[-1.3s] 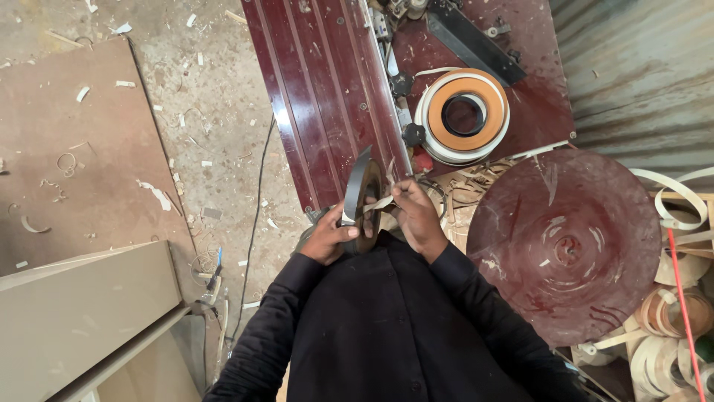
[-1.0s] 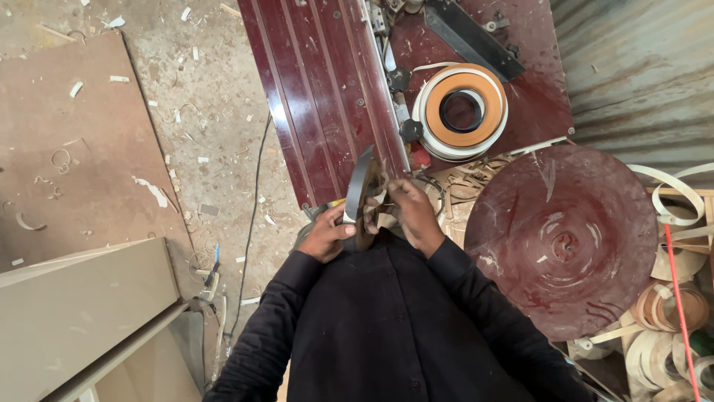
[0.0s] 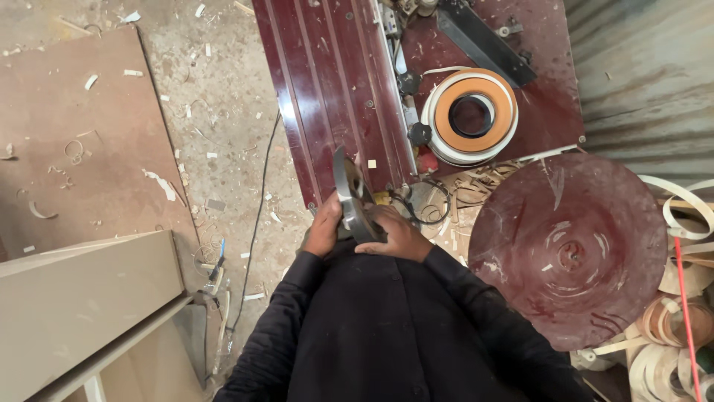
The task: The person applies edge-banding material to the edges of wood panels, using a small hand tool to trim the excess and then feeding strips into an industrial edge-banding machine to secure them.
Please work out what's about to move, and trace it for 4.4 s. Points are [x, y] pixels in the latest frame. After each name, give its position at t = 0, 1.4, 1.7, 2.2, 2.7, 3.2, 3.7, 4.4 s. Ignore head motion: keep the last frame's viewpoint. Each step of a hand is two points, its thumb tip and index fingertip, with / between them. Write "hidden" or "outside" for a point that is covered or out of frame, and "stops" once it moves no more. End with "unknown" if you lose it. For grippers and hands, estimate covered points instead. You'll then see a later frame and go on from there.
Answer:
dark gray edge-banding roll: [355, 201] [374, 205] [363, 202] [375, 195] [386, 197] [382, 202] [409, 209] [596, 263]
strip of beige tape: [350, 201] [315, 206] [320, 193] [226, 108] [238, 250] hidden hidden hidden
left hand: [337, 204]/[355, 189] [303, 198]/[303, 212] [308, 173]/[311, 189] [245, 130]/[250, 127] [259, 246]/[245, 253] [359, 211]/[363, 194] [414, 200]/[419, 196] [570, 257]/[565, 245]
right hand: [359, 253]/[363, 215] [370, 229]/[373, 210] [364, 228]/[370, 210] [371, 228]/[379, 212] [384, 234]/[387, 213] [384, 258]/[388, 215] [407, 259]/[417, 221] [580, 281]/[577, 278]

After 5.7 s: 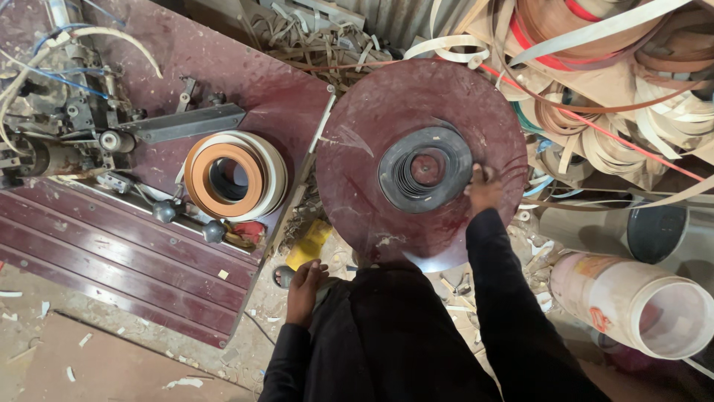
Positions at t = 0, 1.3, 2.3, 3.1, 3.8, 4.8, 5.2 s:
dark gray edge-banding roll: [425, 169] [424, 170] [423, 160] [408, 164] [413, 143] [414, 129] [408, 130]
left hand: [314, 265]/[321, 261] [296, 297]/[295, 293] [242, 337]/[246, 329] [226, 283]/[174, 288] [237, 274]/[170, 279] stops
right hand: [475, 164]/[476, 167] [461, 124]/[464, 119] [324, 90]/[326, 90] [265, 110]/[246, 103] [285, 106]/[278, 87] [332, 95]/[326, 89] [337, 96]/[336, 87]

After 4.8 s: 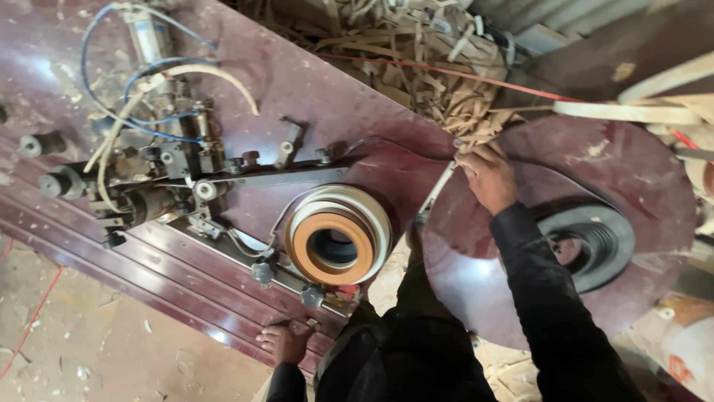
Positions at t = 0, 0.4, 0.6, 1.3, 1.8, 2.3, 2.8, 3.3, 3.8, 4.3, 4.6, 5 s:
dark gray edge-banding roll: [580, 243] [572, 244] [572, 240] [576, 246] [564, 261] [540, 283] [616, 379] outside outside outside outside outside
left hand: [322, 321]/[258, 323] [322, 320]/[259, 323] [323, 320]/[260, 321] [319, 319]/[293, 318] [317, 313]/[269, 316] [341, 346]/[338, 335] outside outside outside outside outside outside
right hand: [464, 164]/[459, 159] [469, 165]/[471, 156] [492, 166]/[492, 159] [507, 194]/[510, 191] [515, 179]/[525, 178] [579, 231]/[582, 218] outside/[566, 394] outside outside outside outside outside

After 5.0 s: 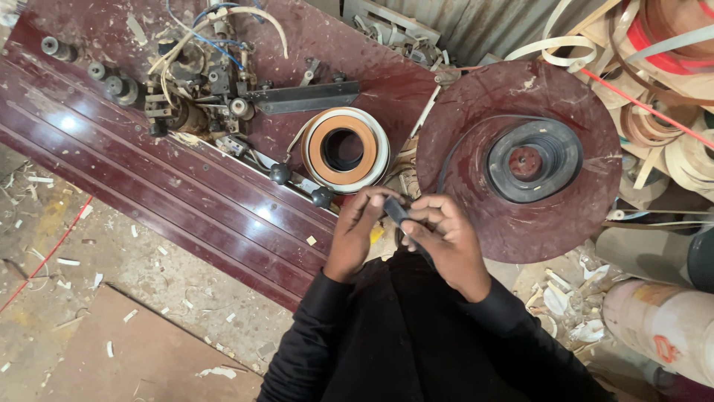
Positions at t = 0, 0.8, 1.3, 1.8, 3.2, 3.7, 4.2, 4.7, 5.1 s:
dark gray edge-banding roll: [533, 161] [539, 155] [548, 156] [549, 155] [560, 152] [561, 151] [567, 155] stops
left hand: [379, 197]/[396, 198] [415, 226]/[411, 218] [386, 200]/[396, 203] [371, 199]/[384, 202] [404, 217]/[402, 217] [390, 210]/[392, 210] [406, 224]/[404, 211] [406, 210]/[407, 197] [392, 221]/[395, 210]
right hand: [408, 227]/[415, 207] [446, 223]/[443, 199] [406, 234]/[402, 198] [392, 240]/[387, 198] [416, 209]/[415, 209] [410, 204]/[409, 201] [421, 220]/[427, 206] [410, 218]/[412, 190] [413, 227]/[404, 216]

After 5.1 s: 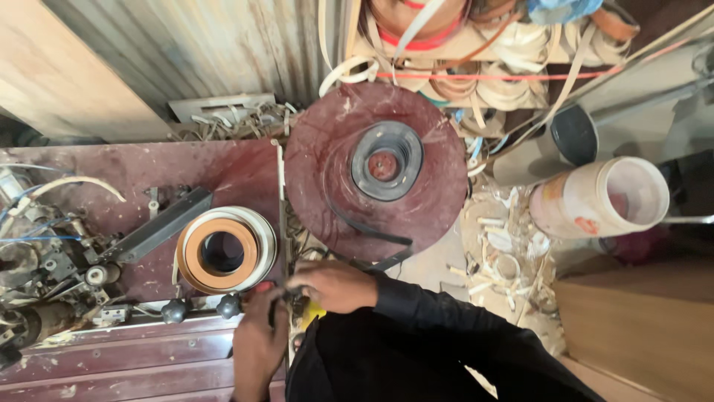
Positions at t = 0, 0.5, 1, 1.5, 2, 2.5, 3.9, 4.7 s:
dark gray edge-banding roll: [386, 161] [376, 171] [354, 187] [351, 202] [322, 255] [335, 220] [328, 207] [375, 168]
left hand: [282, 303]/[280, 290] [307, 348]/[312, 346] [307, 346]/[313, 351] [316, 356]/[322, 352] outside outside [263, 323]/[251, 308] [277, 286]/[283, 285]
right hand: [305, 294]/[293, 289] [325, 345]/[330, 347] [320, 338]/[335, 345] [328, 349]/[328, 341] outside/[348, 399] [328, 292]/[331, 297] [273, 304]/[266, 321] [347, 281]/[336, 264]

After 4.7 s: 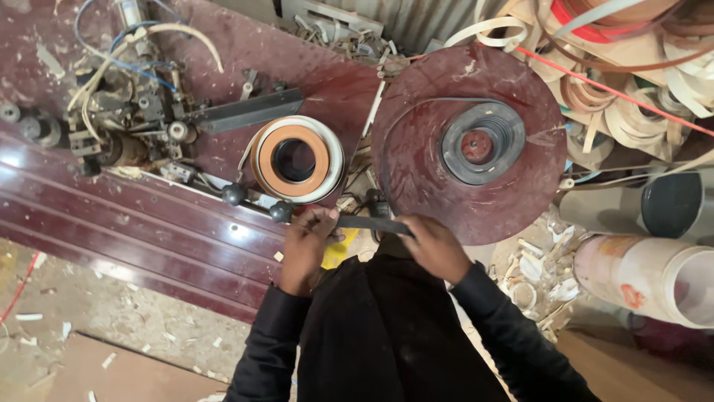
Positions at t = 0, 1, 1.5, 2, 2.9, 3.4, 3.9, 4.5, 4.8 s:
dark gray edge-banding roll: [482, 143] [486, 144] [481, 138] [487, 123] [490, 115] [487, 115] [481, 119] [482, 118] [487, 118]
left hand: [333, 213]/[338, 216] [468, 128]/[466, 121] [408, 104]/[404, 103] [394, 125]/[389, 125] [384, 119]/[385, 111] [362, 112]/[351, 102] [371, 96]/[375, 113] [343, 79]/[343, 79] [335, 67]/[334, 74]
right hand: [398, 240]/[397, 220] [541, 162]/[553, 161] [511, 98]/[511, 97] [470, 126]/[486, 117] [454, 114]/[464, 94] [411, 86]/[411, 82] [394, 82]/[398, 78] [383, 92]/[381, 86] [393, 88]/[390, 83]

